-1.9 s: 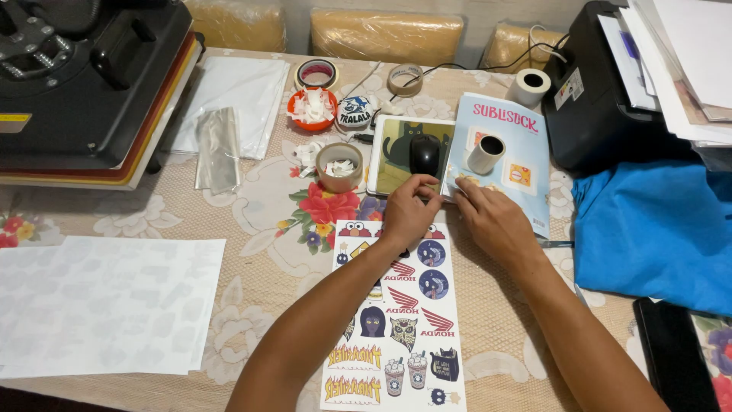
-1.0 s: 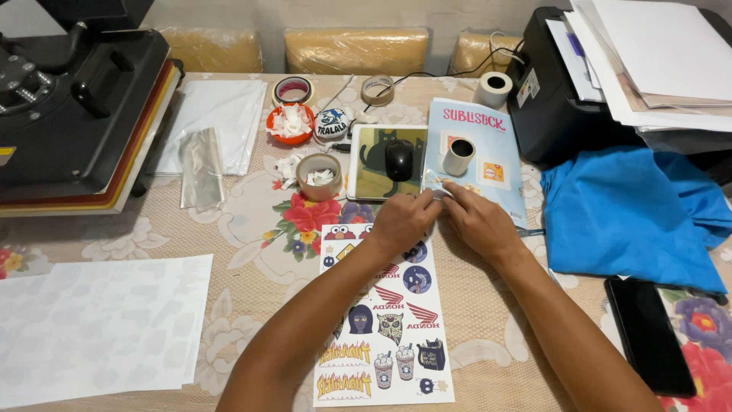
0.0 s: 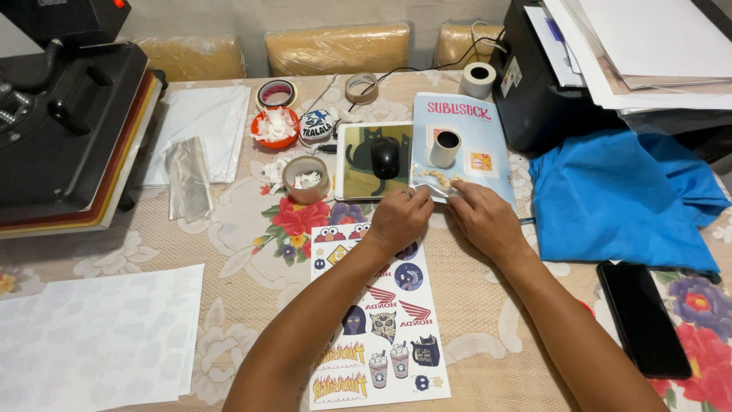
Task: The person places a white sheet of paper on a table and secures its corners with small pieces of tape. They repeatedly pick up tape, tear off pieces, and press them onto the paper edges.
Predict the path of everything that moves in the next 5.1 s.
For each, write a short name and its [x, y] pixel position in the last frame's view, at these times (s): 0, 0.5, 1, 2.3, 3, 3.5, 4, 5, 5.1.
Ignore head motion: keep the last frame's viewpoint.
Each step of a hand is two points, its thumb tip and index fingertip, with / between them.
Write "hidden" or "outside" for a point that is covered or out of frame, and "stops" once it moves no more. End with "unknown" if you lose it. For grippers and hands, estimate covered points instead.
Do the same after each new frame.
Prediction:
blank glossy white sheet: [437, 197] [433, 203] [435, 221] [450, 240] [451, 243] [457, 257] [444, 327] [435, 342] [433, 338]
left hand: [426, 202]/[424, 207] [424, 213]/[422, 219] [430, 248]/[423, 256] [466, 272]/[460, 274] [463, 281]/[459, 280] [462, 311]/[451, 307] [429, 407]/[437, 402] [381, 355]/[366, 332] [340, 303]/[332, 277]
right hand: [450, 203]/[451, 197] [449, 209]/[452, 194] [432, 260]/[446, 200] [436, 210]/[439, 185] [462, 192]/[447, 191] [459, 188]/[447, 189] [465, 210]/[453, 205] [442, 250]/[435, 221] [444, 242]/[438, 209]

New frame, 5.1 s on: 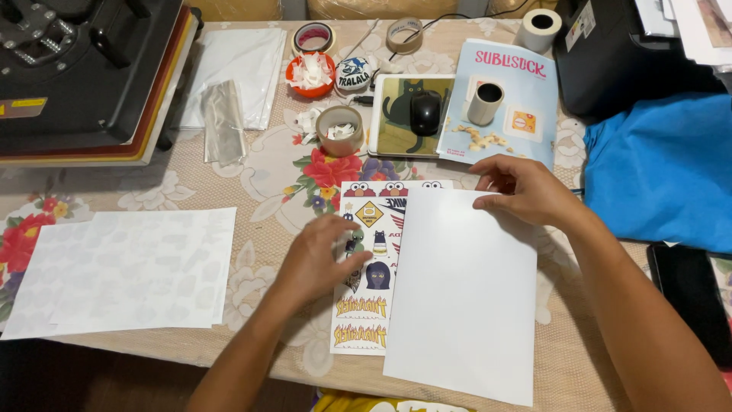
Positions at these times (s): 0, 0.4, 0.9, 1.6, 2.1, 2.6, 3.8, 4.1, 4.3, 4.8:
printed sticker design sheet: [375, 265] [376, 262] [382, 261] [344, 243] [334, 266] [387, 243] [421, 173] [419, 154] [418, 159] [440, 157]
blank glossy white sheet: [467, 292] [465, 286] [471, 281] [459, 280] [458, 284] [458, 284] [453, 83] [431, 97] [416, 106] hidden
left hand: [364, 257]/[358, 231] [366, 232]/[341, 202] [369, 233]/[349, 186] [314, 185]/[308, 175] [442, 154]/[446, 134] [367, 169]/[347, 146] [375, 179]/[369, 165] [367, 180]/[358, 162] [375, 191]/[363, 172] [378, 181]/[343, 160]
right hand: [477, 206]/[474, 171] [483, 204]/[477, 175] [473, 209]/[477, 183] [467, 203]/[463, 175] [425, 161]/[420, 152] [444, 175]/[438, 149] [463, 201]/[495, 125] [470, 179]/[501, 153] [463, 186]/[491, 165] [466, 195]/[484, 177]

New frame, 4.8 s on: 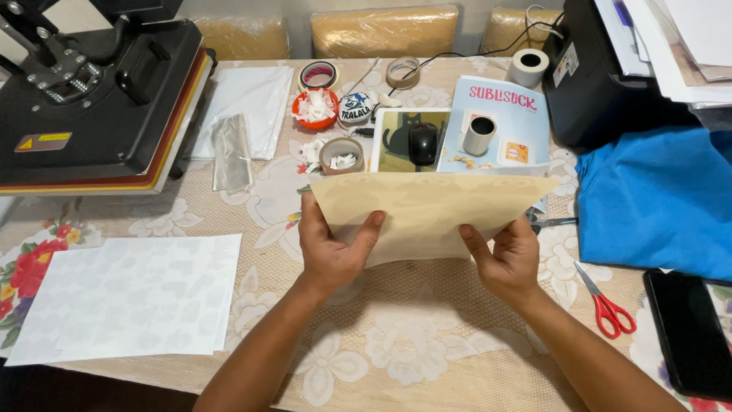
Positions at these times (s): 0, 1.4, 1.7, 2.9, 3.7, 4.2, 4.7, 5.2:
printed sticker design sheet: [426, 217] [417, 265] [426, 264] [444, 282] [431, 280] [429, 301] [413, 297] [412, 297]
left hand: [379, 215]/[346, 196] [359, 181]/[352, 162] [365, 187]/[355, 165] [349, 220]/[339, 203] [365, 212]/[368, 199] [358, 216]/[361, 208] stops
right hand: [465, 227]/[482, 211] [469, 206]/[491, 160] [490, 211]/[521, 157] [532, 272]/[563, 198] [487, 228]/[502, 173] [472, 235]/[472, 197] [461, 241]/[477, 194] [393, 222]/[398, 197]

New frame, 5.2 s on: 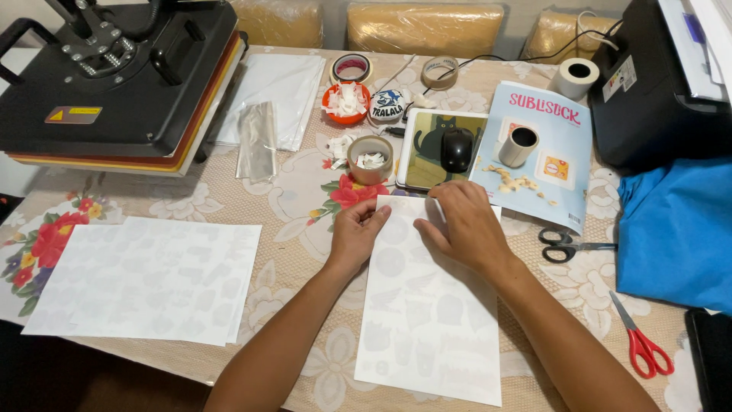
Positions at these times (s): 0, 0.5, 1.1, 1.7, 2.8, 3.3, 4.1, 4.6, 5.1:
left hand: [386, 209]/[387, 204] [388, 209]/[390, 205] [387, 207]/[387, 207] [380, 209]/[373, 199] [381, 204]/[376, 198] [389, 208]/[387, 202] [379, 207]/[380, 202] [377, 204]/[368, 189] [364, 159]/[367, 158]
right hand: [419, 220]/[427, 194] [416, 223]/[424, 203] [414, 223]/[419, 201] [415, 225]/[419, 204] [415, 224]/[417, 201] [415, 225]/[417, 202] [421, 218]/[421, 200] [418, 223]/[422, 210] [419, 224]/[424, 211]

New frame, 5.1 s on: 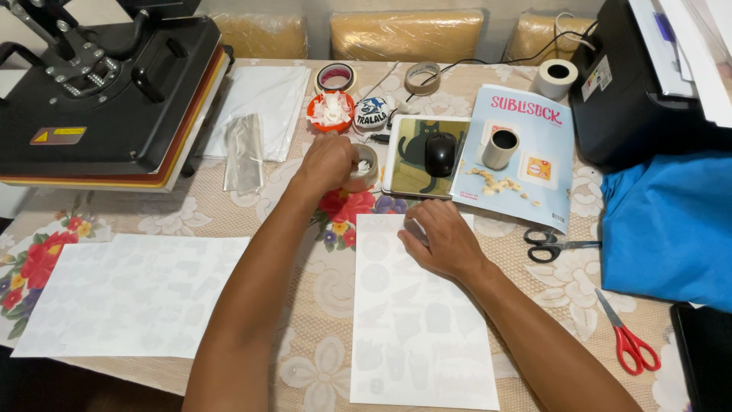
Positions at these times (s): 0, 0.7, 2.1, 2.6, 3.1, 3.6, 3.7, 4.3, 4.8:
left hand: [347, 169]/[350, 168] [397, 208]/[398, 209] [400, 221]/[402, 224] [366, 208]/[366, 212] [316, 144]/[312, 148] [392, 214]/[396, 208] [399, 227]/[399, 217] [396, 221]/[403, 204] [392, 223]/[397, 205]
right hand: [401, 234]/[406, 220] [400, 230]/[405, 222] [402, 228]/[398, 218] [407, 223]/[403, 220] [408, 225]/[403, 222] [409, 224]/[401, 218] [409, 225]/[403, 218] [407, 229]/[406, 205] [405, 231]/[405, 205]

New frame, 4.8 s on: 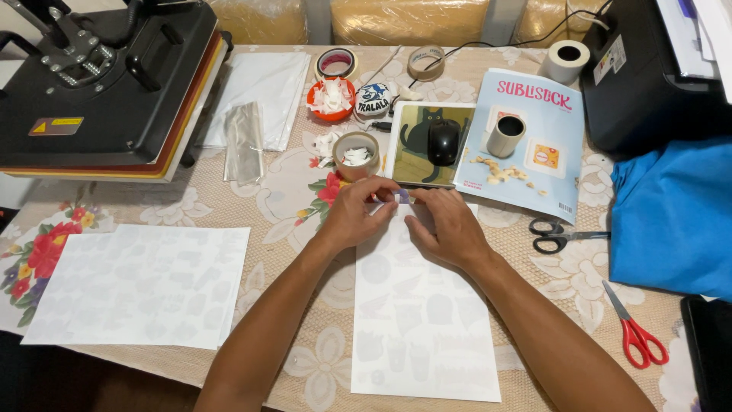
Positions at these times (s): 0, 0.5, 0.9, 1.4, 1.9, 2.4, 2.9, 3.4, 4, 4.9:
left hand: [396, 209]/[401, 190] [393, 207]/[398, 186] [393, 206]/[399, 195] [393, 216]/[392, 216] [399, 221]/[392, 216] [403, 215]/[395, 213] [395, 218]/[388, 214] [399, 222]/[390, 216] [361, 166]/[367, 158] [369, 168]/[374, 162]

